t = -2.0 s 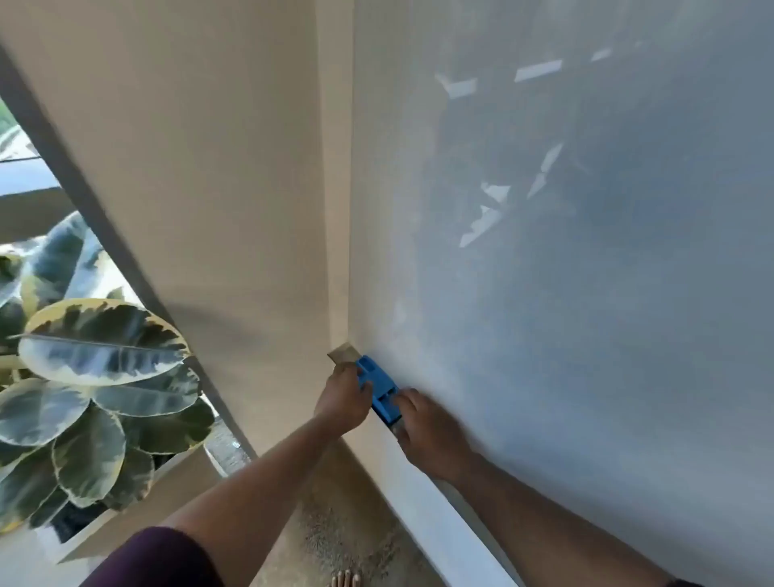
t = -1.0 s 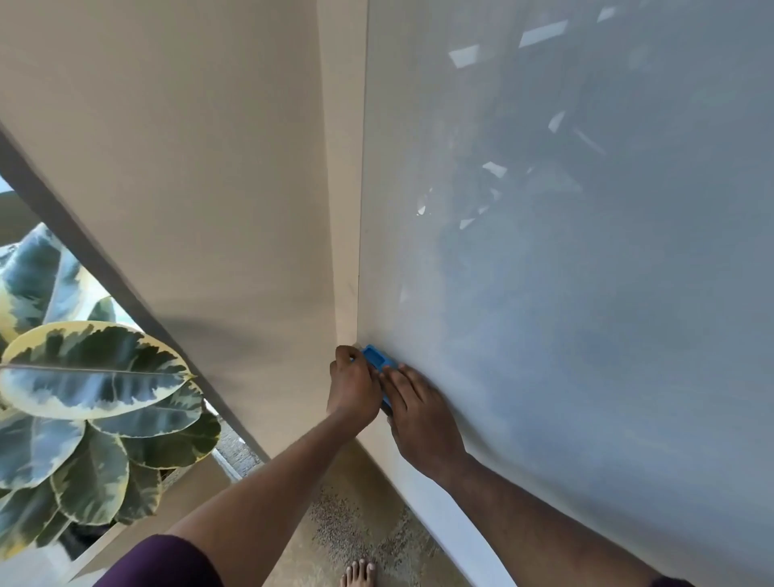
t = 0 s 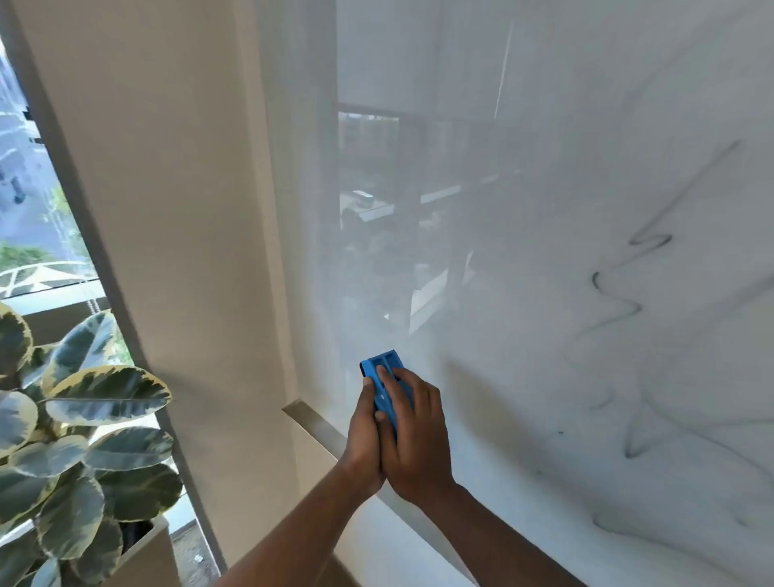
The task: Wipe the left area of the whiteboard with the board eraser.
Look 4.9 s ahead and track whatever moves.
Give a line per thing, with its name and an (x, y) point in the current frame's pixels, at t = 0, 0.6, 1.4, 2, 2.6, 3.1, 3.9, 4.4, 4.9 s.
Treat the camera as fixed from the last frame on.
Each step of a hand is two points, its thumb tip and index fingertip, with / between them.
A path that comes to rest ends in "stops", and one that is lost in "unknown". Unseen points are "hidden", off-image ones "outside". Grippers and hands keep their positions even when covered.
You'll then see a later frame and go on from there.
blue board eraser: (389, 390) (468, 306) outside outside outside outside outside outside (706, 147)
left hand: (368, 381)/(400, 383) (444, 272)/(499, 291) (723, 135)/(690, 77) (602, 80)/outside (592, 101)/outside (599, 115)/(598, 7) (554, 192)/(550, 109) (519, 235)/(516, 168) (512, 240)/(511, 179)
right hand: (386, 407)/(385, 367) (451, 318)/(480, 276) unknown

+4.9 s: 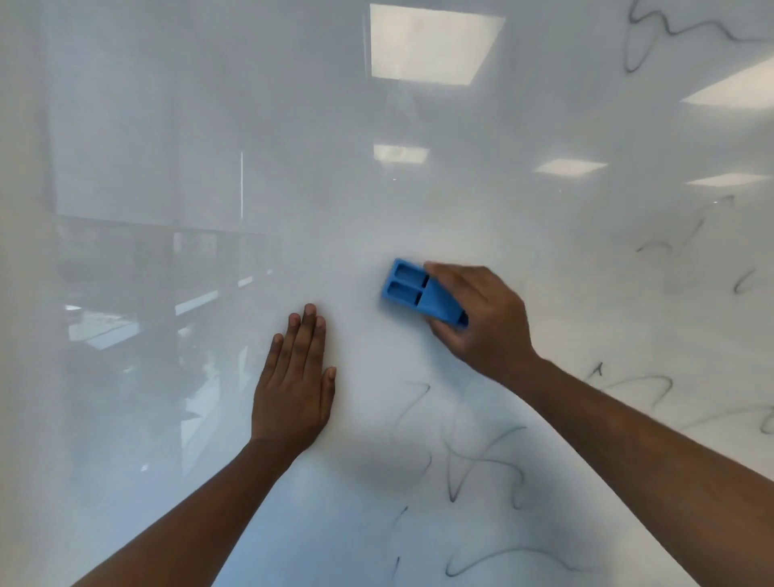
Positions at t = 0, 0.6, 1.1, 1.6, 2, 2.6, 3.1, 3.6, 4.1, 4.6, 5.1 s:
blue board eraser: (427, 294) (451, 332) (444, 423) (410, 580) outside (497, 339) (493, 411) (493, 511) (496, 491) (541, 426) outside
left hand: (323, 365)/(313, 317) (336, 402)/(327, 355) (339, 428)/(331, 383) (342, 434)/(333, 391) (343, 438)/(334, 394) (407, 371)/(383, 312) (396, 378)/(380, 328) (410, 417)/(402, 368) (418, 406)/(412, 361) (423, 447)/(423, 402) (426, 447)/(424, 401)
right hand: (439, 305)/(446, 258) (451, 354)/(461, 311) (457, 438)/(447, 400) (416, 565)/(388, 563) outside/(389, 583) (500, 353)/(514, 303) (503, 427)/(510, 385) (507, 488)/(489, 466) (512, 499)/(503, 463) (539, 448)/(553, 411) outside

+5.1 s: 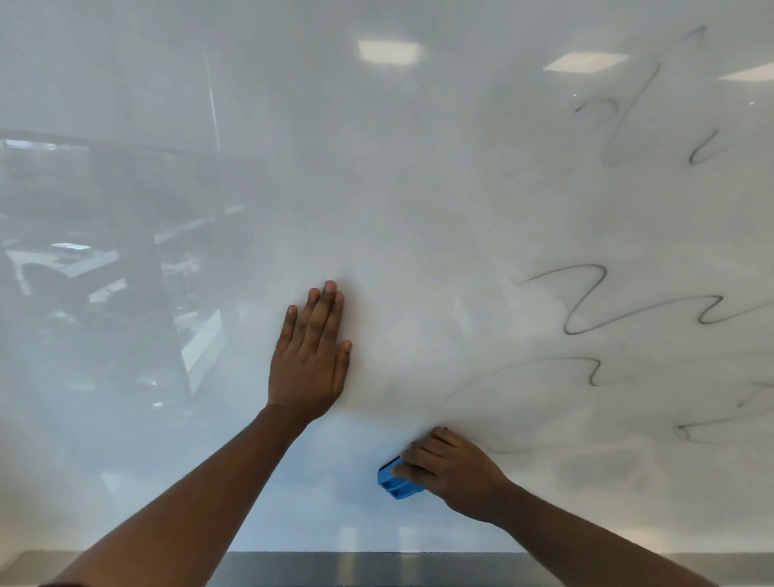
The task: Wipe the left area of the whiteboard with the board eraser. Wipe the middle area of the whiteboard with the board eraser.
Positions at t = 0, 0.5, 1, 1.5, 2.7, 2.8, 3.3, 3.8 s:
blue board eraser: (411, 471) (544, 306) (605, 276) (627, 265) (674, 112) (587, 98) (654, 66) (634, 24)
left hand: (341, 338)/(331, 290) (406, 297)/(393, 246) (411, 295)/(398, 243) (433, 256)/(426, 197) (426, 193)/(401, 125) (421, 187)/(398, 116) (417, 201)/(395, 132) (389, 177)/(364, 98)
right hand: (420, 463)/(398, 461) (520, 333)/(567, 301) (586, 293)/(644, 258) (615, 279)/(666, 240) (637, 142)/(709, 83) (575, 136)/(636, 67) (618, 109)/(690, 43) (613, 62)/outside

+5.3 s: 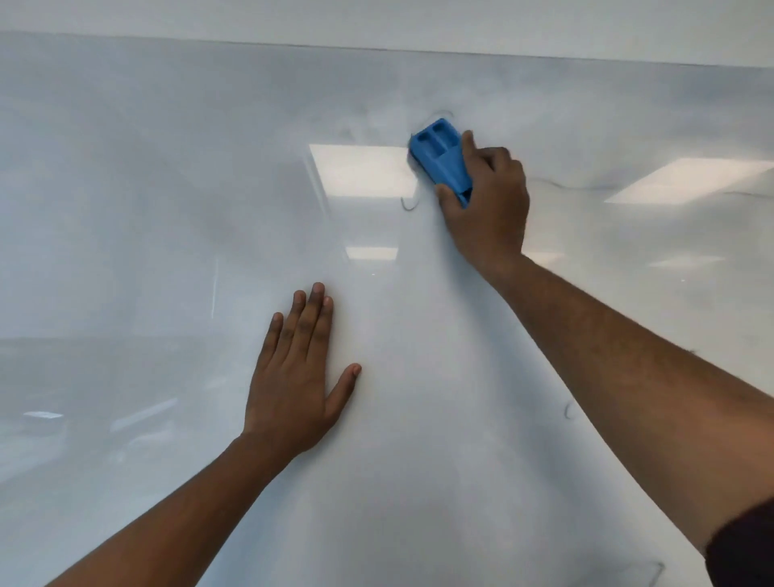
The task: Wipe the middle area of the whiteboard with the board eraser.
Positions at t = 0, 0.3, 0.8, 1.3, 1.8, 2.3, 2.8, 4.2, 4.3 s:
blue board eraser: (445, 162) (447, 170) (422, 159) (339, 176) (310, 203) (299, 254) (349, 250) (573, 215) (623, 204)
left hand: (347, 360)/(318, 299) (355, 358)/(329, 295) (345, 344)/(324, 276) (333, 344)/(314, 282) (324, 352)/(309, 291) (304, 402)/(289, 338) (319, 401)/(303, 337) (531, 357)/(509, 297) (534, 357)/(514, 297)
right hand: (435, 199)/(460, 145) (451, 194)/(464, 137) (437, 170)/(465, 120) (358, 200)/(363, 142) (331, 225)/(320, 177) (297, 288)/(290, 233) (358, 273)/(356, 222) (572, 236)/(587, 184) (613, 224)/(635, 174)

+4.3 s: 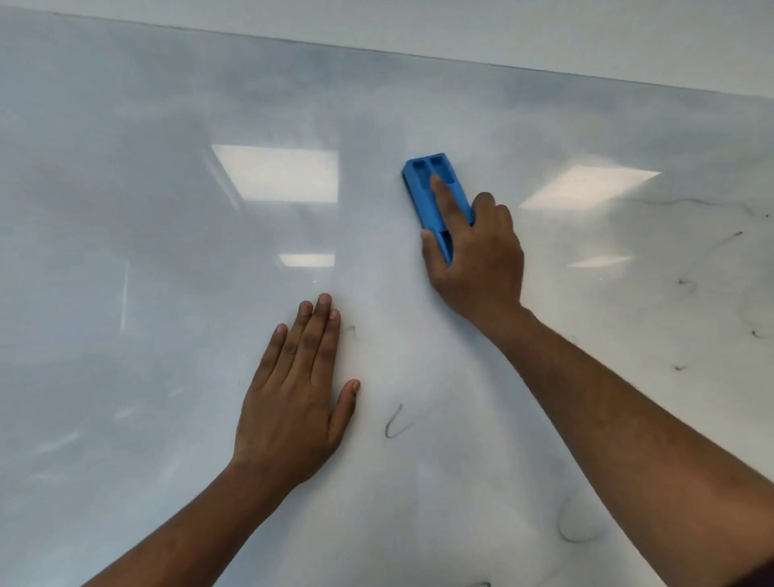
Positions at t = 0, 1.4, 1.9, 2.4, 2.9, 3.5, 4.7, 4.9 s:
blue board eraser: (439, 207) (725, 204) outside outside (747, 275) (671, 285) (415, 338) (456, 379)
left hand: (349, 376)/(326, 310) (572, 358)/(548, 301) (625, 351)/(608, 296) (621, 357)/(597, 302) (570, 381)/(538, 324) (485, 390)/(455, 327) (293, 416)/(261, 350) (287, 424)/(258, 358)
right hand: (432, 228)/(448, 175) (704, 214)/(738, 179) outside (763, 244)/outside (724, 291)/(752, 252) (628, 311)/(659, 268) (408, 382)/(421, 326) (453, 388)/(468, 336)

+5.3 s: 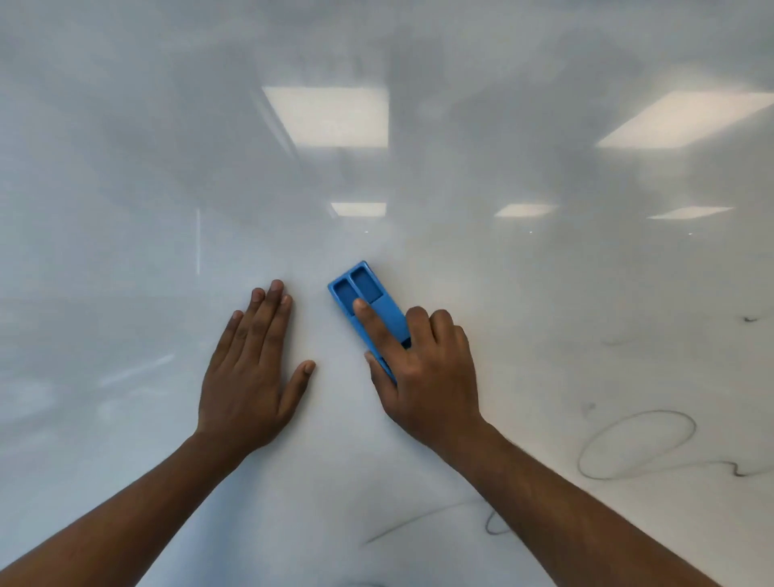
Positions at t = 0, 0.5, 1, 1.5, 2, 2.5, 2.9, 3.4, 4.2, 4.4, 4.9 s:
blue board eraser: (373, 317) (326, 311) (374, 292) (410, 328) (419, 455) (408, 517) outside outside outside outside outside
left hand: (302, 354)/(274, 292) (289, 363)/(261, 301) (265, 397)/(245, 335) (258, 462)/(244, 404) (253, 538)/(244, 479) (226, 566)/(222, 506) (214, 577)/(207, 512) outside/(188, 559) outside/(148, 584) outside/(128, 586) outside
right hand: (386, 346)/(383, 296) (329, 342)/(326, 287) (355, 328)/(378, 285) (411, 359)/(446, 308) (431, 498)/(447, 451) (436, 545)/(443, 497) outside outside outside outside outside

